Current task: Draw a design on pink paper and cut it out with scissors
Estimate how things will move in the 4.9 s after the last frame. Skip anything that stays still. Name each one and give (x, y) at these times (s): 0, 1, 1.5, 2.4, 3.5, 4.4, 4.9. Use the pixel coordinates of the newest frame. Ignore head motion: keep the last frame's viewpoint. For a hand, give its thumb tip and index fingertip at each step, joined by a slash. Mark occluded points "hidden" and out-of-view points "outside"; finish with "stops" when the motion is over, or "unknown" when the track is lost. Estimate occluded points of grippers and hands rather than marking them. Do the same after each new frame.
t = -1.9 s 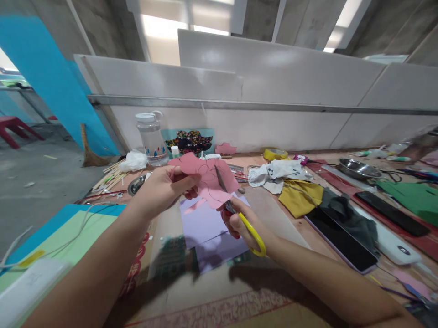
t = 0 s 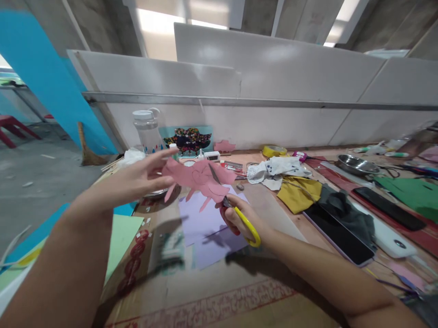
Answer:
pink paper with drawn flower design: (197, 177) (204, 196) (208, 195) (210, 195) (212, 195) (213, 197) (209, 198)
scissors with red and yellow handles: (227, 202) (225, 214) stops
left hand: (182, 183)/(184, 156) (206, 186)/(196, 200) (208, 187)/(201, 198) (211, 186)/(198, 200) stops
right hand: (225, 210)/(219, 209) (213, 219)/(217, 219) stops

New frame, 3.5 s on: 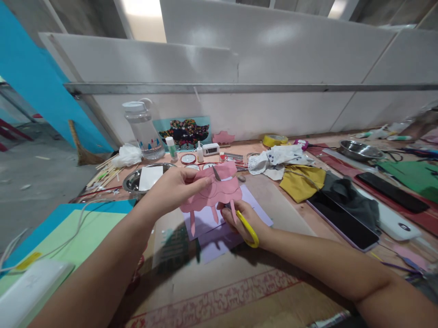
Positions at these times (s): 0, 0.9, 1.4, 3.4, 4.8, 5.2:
pink paper with drawn flower design: (214, 189) (214, 190) (211, 191) (204, 168) (208, 172) (209, 173)
scissors with red and yellow handles: (231, 209) (231, 209) (231, 209) hidden (235, 199) (235, 199)
left hand: (212, 180)/(202, 196) (213, 181)/(203, 196) (211, 180)/(201, 196) (211, 168)/(211, 168) (220, 174)/(218, 178) (217, 175)/(219, 176)

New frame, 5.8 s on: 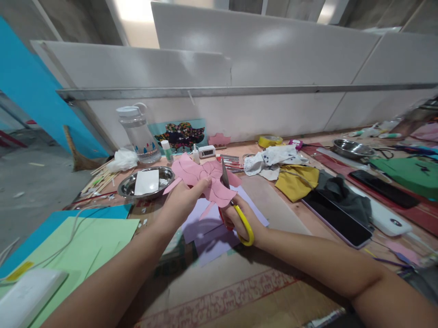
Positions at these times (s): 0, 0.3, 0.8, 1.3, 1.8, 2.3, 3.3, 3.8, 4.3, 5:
pink paper with drawn flower design: (203, 175) (204, 175) (204, 175) (196, 172) (189, 164) (179, 158) (166, 155) (160, 149) (170, 156) (184, 164)
scissors with red and yellow handles: (230, 200) (230, 200) (230, 201) (228, 200) (221, 203) (217, 208) hidden hidden (220, 182) (222, 182)
left hand: (212, 178)/(213, 178) (213, 177)/(215, 181) (211, 177)/(213, 179) (207, 176)/(200, 190) (196, 167)/(189, 178) (183, 159)/(180, 166) (172, 155)/(166, 164) (169, 149)/(169, 163) unknown
right hand: (219, 200)/(219, 204) (220, 200)/(221, 205) (220, 200)/(222, 205) (218, 204)/(223, 209) (225, 209)/(210, 211) (222, 200)/(207, 214) unknown

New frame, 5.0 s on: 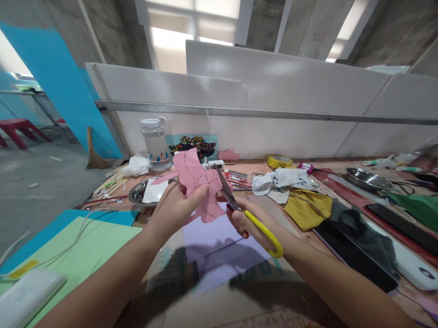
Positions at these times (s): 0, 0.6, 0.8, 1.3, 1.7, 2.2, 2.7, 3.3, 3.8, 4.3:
left hand: (211, 183)/(208, 187) (213, 183)/(212, 188) (212, 183)/(212, 188) (208, 184)/(207, 193) (208, 185)/(210, 191) (207, 185)/(208, 191) (206, 186)/(207, 194) (208, 180)/(203, 196) unknown
right hand: (231, 212)/(219, 210) (232, 211)/(221, 213) (231, 211)/(228, 218) (229, 211)/(232, 223) (228, 211)/(222, 214) (229, 214)/(224, 216) (227, 213)/(224, 216) (230, 213)/(224, 215) (231, 217)/(228, 221) (229, 217)/(233, 223)

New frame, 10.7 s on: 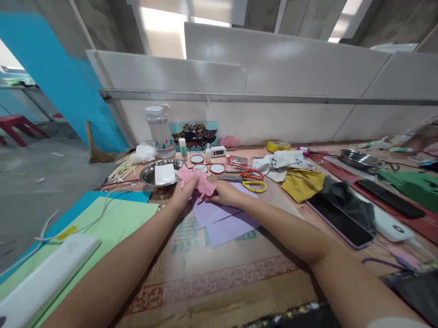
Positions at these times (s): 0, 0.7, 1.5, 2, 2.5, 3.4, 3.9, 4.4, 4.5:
pink paper with drawn flower design: (195, 179) (203, 185) (213, 195) (218, 207) (209, 190) (201, 175) (186, 147) (174, 151) (178, 153)
scissors with red and yellow handles: (245, 179) (245, 179) (245, 179) (245, 179) (245, 179) (243, 179) (246, 168) (238, 191) (238, 192)
pink paper offcut: (207, 188) (317, 324) hidden hidden hidden hidden hidden hidden hidden
left hand: (202, 174)/(200, 175) (203, 181)/(200, 187) (216, 188)/(213, 193) (217, 190)/(214, 197) (223, 196)/(214, 206) (215, 187)/(212, 196) (213, 158)/(212, 169) stops
right hand: (206, 202)/(203, 189) (250, 223)/(250, 229) (224, 185)/(225, 190) (225, 189)/(226, 190) (221, 186)/(226, 189) (253, 184)/(242, 175) (245, 171)/(238, 172) (244, 200)/(226, 197) (242, 201)/(226, 198)

